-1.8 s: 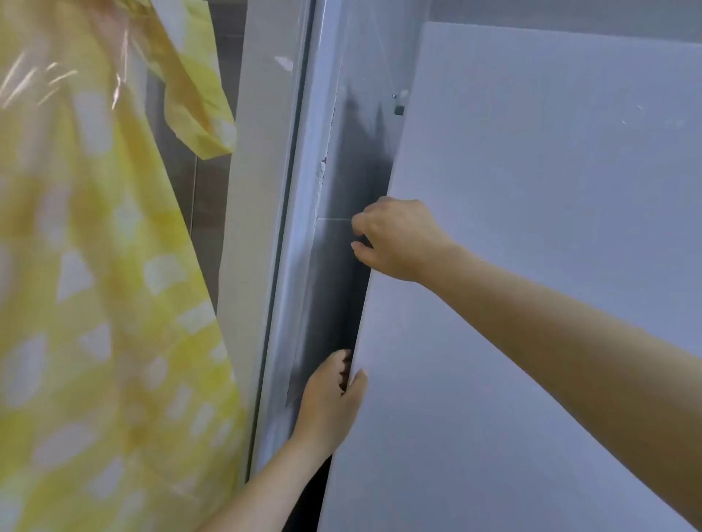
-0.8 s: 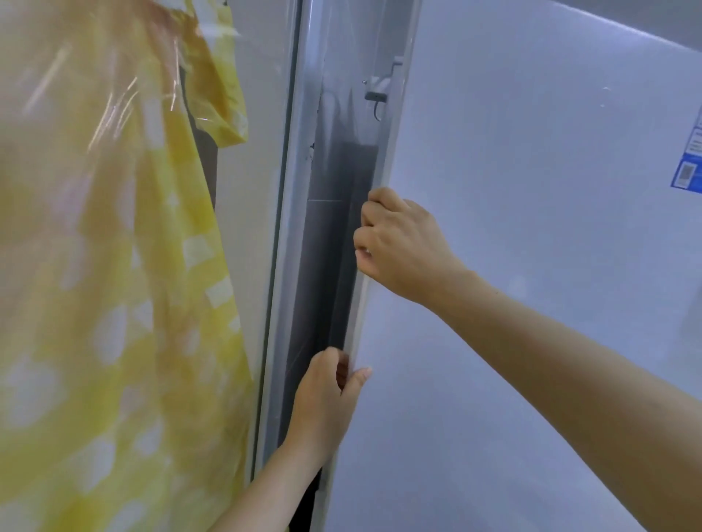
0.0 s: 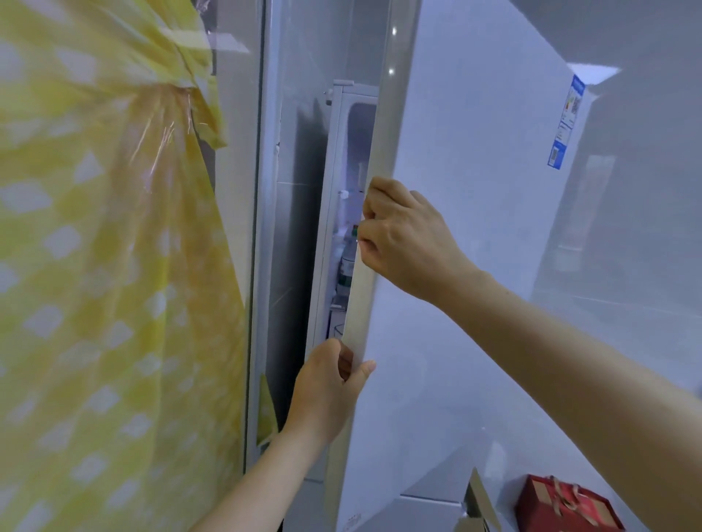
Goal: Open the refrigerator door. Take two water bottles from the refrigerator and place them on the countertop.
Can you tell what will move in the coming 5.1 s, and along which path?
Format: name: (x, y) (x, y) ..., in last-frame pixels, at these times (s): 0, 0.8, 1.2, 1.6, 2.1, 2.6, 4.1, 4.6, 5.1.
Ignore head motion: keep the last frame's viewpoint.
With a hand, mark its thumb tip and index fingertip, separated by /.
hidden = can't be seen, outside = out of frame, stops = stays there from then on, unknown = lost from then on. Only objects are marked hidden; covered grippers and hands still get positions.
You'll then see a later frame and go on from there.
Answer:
white refrigerator door: (461, 252) (571, 321) outside outside outside outside (655, 311) stops
left hand: (372, 355)/(350, 368) (531, 443)/(500, 372) outside outside outside outside (561, 394)/(561, 378) (404, 336)/(406, 325) (393, 301)/(395, 291)
right hand: (373, 230)/(384, 247) (601, 299)/(595, 310) outside outside outside outside (638, 361)/(648, 352) (447, 327)/(452, 318) (427, 301)/(432, 297)

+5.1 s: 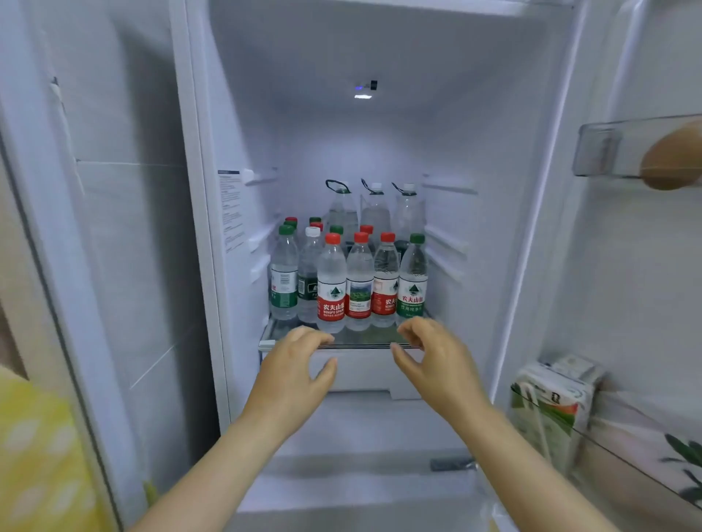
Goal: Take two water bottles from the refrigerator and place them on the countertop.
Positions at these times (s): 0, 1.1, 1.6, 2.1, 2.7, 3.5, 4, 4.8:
red-capped water bottle with mountain logo: (331, 283) (331, 283) (331, 284) (331, 286) (336, 281) (400, 295) (607, 390) hidden
green-capped water bottle: (412, 281) (412, 281) (412, 281) (412, 283) (415, 291) (479, 317) outside hidden
left hand: (335, 355)/(337, 335) (337, 309)/(321, 288) (342, 303)/(319, 287) (342, 305)/(320, 290) (350, 311)/(331, 288) (408, 348)/(396, 305) (598, 503)/(595, 399) unknown
right hand: (393, 343)/(400, 335) (405, 308)/(424, 299) (394, 304)/(410, 289) (392, 307)/(406, 293) (390, 318)/(406, 306) (425, 356)/(448, 340) outside unknown

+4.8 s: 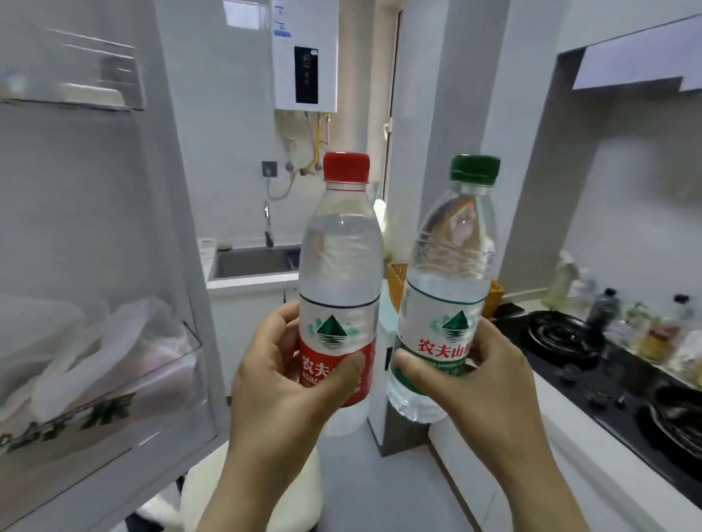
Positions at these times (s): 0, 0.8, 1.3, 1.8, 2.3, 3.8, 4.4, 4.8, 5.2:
red-capped water bottle with mountain logo: (340, 296) (607, 306) outside outside outside outside outside outside outside
green-capped water bottle: (446, 293) outside outside outside outside outside outside outside outside
left hand: (372, 375)/(333, 308) (615, 382)/(601, 324) outside outside outside outside outside outside outside
right hand: (388, 369)/(421, 326) (641, 392)/(696, 381) outside outside outside outside outside outside outside

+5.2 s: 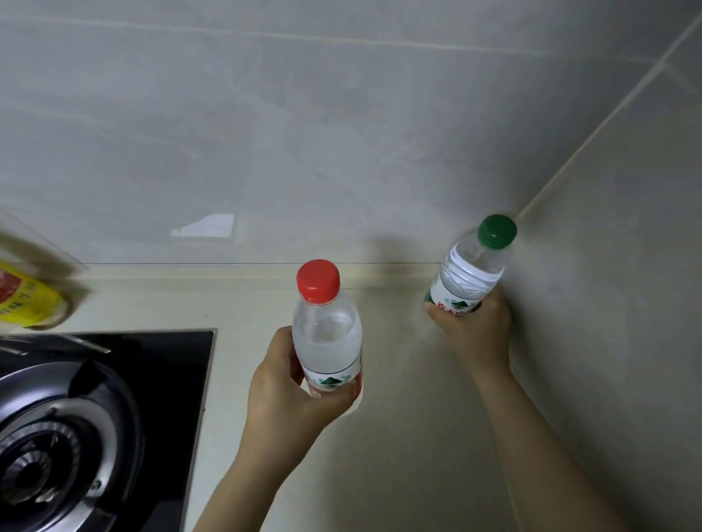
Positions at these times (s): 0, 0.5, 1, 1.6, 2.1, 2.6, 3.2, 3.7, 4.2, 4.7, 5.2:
red-capped water bottle with mountain logo: (328, 343) (329, 339) (338, 322) (390, 270) (418, 266) (421, 271) (421, 273) (421, 277) (421, 277) (421, 277) hidden
green-capped water bottle: (468, 274) (465, 264) (472, 262) (476, 265) (483, 261) (486, 263) (499, 281) (499, 281) (499, 281) hidden hidden
left hand: (362, 388)/(330, 341) (362, 381)/(333, 332) (369, 359)/(340, 316) (410, 291)/(384, 261) (435, 289)/(410, 256) (436, 292)/(416, 261) (435, 297)/(414, 261) (392, 374)/(379, 303) unknown
right hand: (427, 307)/(455, 289) (428, 293)/(460, 274) (427, 293)/(462, 278) (428, 297)/(460, 273) (435, 294)/(461, 263) (433, 294)/(457, 266) (451, 327)/(483, 296) (469, 398)/(485, 342) unknown

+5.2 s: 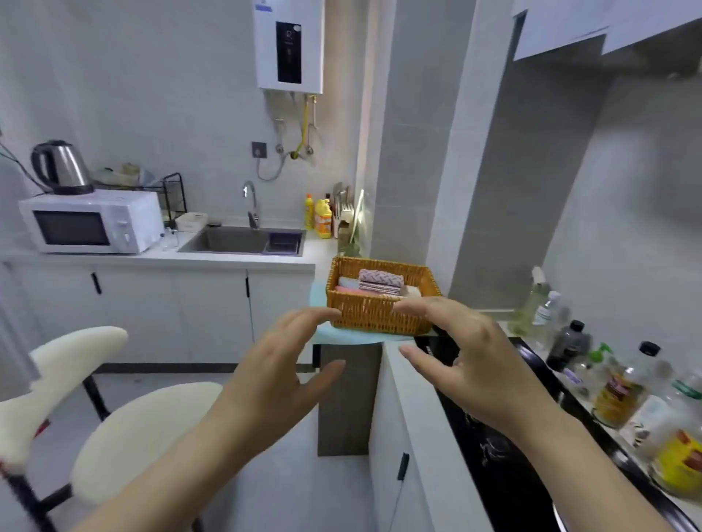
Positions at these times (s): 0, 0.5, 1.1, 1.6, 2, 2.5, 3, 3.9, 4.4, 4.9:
left hand: (339, 371)/(339, 318) outside outside unknown
right hand: (393, 350)/(385, 305) outside outside unknown

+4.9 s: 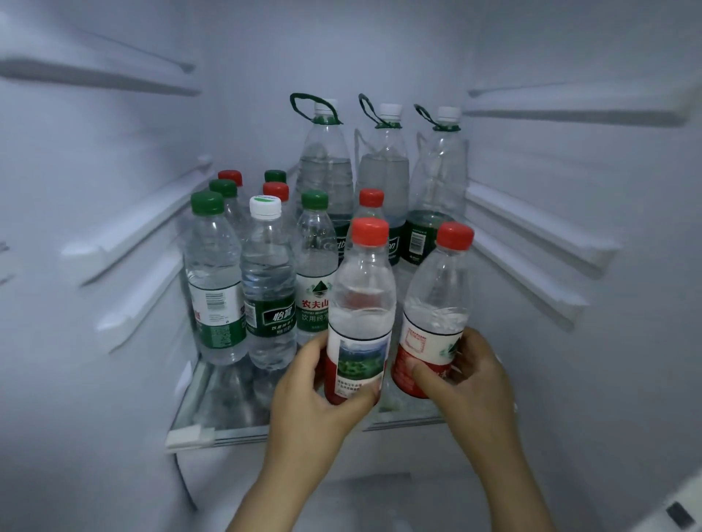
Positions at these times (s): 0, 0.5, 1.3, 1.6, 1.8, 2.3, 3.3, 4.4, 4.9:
red-capped water bottle with landscape picture: (361, 324) (378, 432) hidden hidden hidden hidden hidden hidden hidden
red-capped water bottle with red and white label: (434, 318) (535, 456) hidden hidden hidden hidden hidden hidden hidden
left hand: (378, 391)/(353, 334) outside/(363, 470) unknown
right hand: (407, 366)/(429, 326) outside/(530, 487) unknown

